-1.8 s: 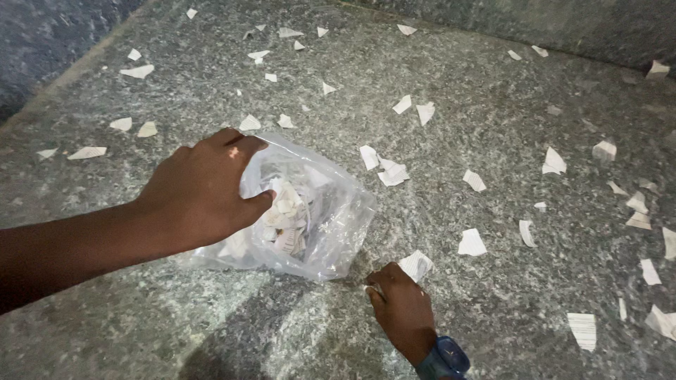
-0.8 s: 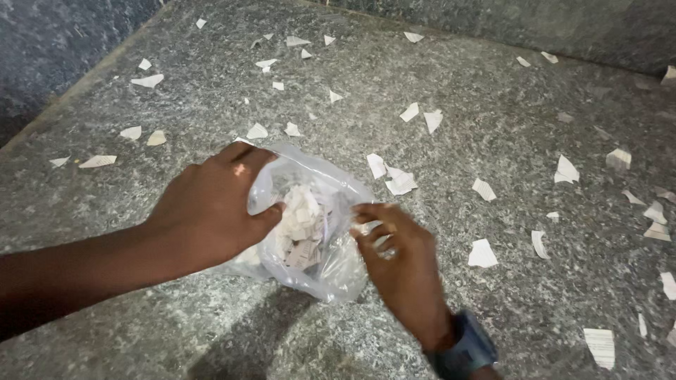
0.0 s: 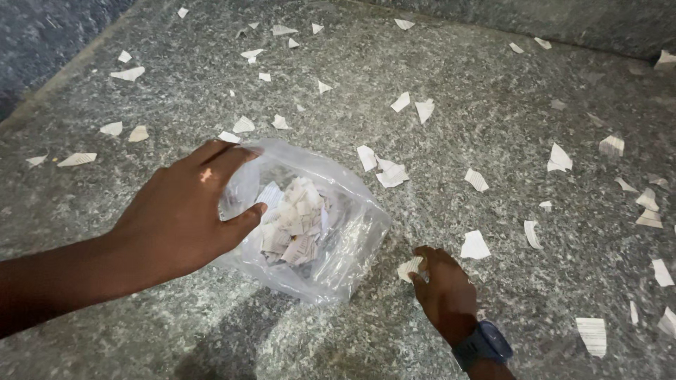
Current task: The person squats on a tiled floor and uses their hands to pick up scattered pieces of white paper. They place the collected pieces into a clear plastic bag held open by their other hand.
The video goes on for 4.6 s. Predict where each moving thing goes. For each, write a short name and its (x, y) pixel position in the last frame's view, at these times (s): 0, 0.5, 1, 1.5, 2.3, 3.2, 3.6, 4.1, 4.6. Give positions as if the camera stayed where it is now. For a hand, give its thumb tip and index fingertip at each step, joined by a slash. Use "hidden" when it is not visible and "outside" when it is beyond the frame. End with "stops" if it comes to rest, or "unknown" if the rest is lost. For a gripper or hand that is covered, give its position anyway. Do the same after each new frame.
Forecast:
clear plastic bag: (303, 222) (300, 226) (298, 228) (297, 229) (301, 229) (304, 230) (305, 233) (308, 235) (310, 238)
white paper scrap: (414, 265) (414, 269) (410, 267) (409, 261) (393, 231) hidden hidden hidden hidden
small white paper scrap: (405, 273) (405, 273) (405, 273) (405, 273) (405, 273) (405, 273) (405, 273) (409, 276) (413, 229)
left hand: (259, 215)/(249, 154) (256, 218)/(250, 155) (258, 220)/(252, 157) (255, 222)/(249, 158) (260, 222)/(250, 159) (258, 223)/(252, 161) (260, 222)/(254, 161) (266, 225)/(260, 161) (267, 227)/(257, 167)
right hand: (411, 276)/(417, 251) (419, 277)/(419, 255) (413, 277)/(419, 262) (419, 262)/(425, 255) (400, 239)/(399, 232) (392, 225)/(389, 213) (409, 270)/(425, 242) (407, 279)/(412, 268) (410, 236)/(418, 226)

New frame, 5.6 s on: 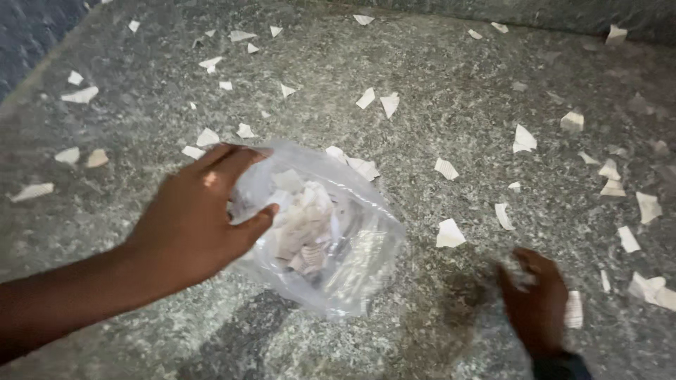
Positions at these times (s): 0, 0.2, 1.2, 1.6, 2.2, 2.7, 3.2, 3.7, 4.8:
clear plastic bag: (317, 227) (341, 223) (522, 241) (601, 256) (601, 253) (600, 255) (590, 253) (580, 254) (592, 261)
lined white paper scrap: (574, 309) (574, 309) (460, 273) (516, 295) (523, 288) (518, 291) (505, 290) (500, 289) hidden
off-white paper scrap: hidden hidden hidden hidden outside outside outside (663, 288) hidden
left hand: (273, 217)/(261, 157) (298, 210)/(291, 152) (487, 218)/(483, 163) (568, 228)/(576, 172) (558, 226)/(568, 177) (562, 227)/(573, 176) (559, 227)/(568, 175) (548, 228)/(556, 181) (566, 233)/(574, 184)
right hand: (494, 266)/(512, 248) (557, 302)/(584, 285) (655, 313)/(671, 289) (635, 295)/(675, 275) outside (664, 336)/outside outside (660, 300)/(663, 289) outside

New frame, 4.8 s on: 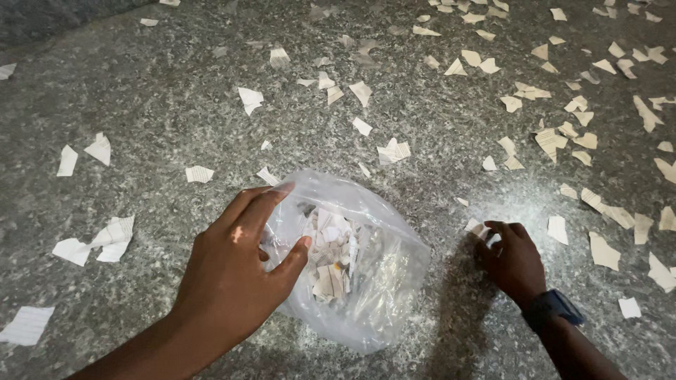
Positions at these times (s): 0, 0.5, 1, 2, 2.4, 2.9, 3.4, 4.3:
clear plastic bag: (345, 260) (359, 260) (384, 242) (432, 188) (443, 192) (442, 194) (442, 189) (502, 163)
pale printed paper scrap: (476, 227) (492, 238) hidden hidden hidden hidden hidden hidden
left hand: (309, 246)/(291, 182) (315, 248)/(301, 184) (343, 235)/(328, 178) (404, 183)/(387, 136) (421, 190)/(416, 139) (435, 196)/(434, 147) (443, 189)/(443, 140) (489, 152)/(475, 103)
right hand: (478, 247)/(486, 225) (487, 237)/(487, 236) (462, 282)/(466, 271) (550, 298)/(560, 300) (534, 298)/(547, 300) (517, 293)/(533, 294) (480, 285)/(495, 281) (552, 271)/(587, 250)

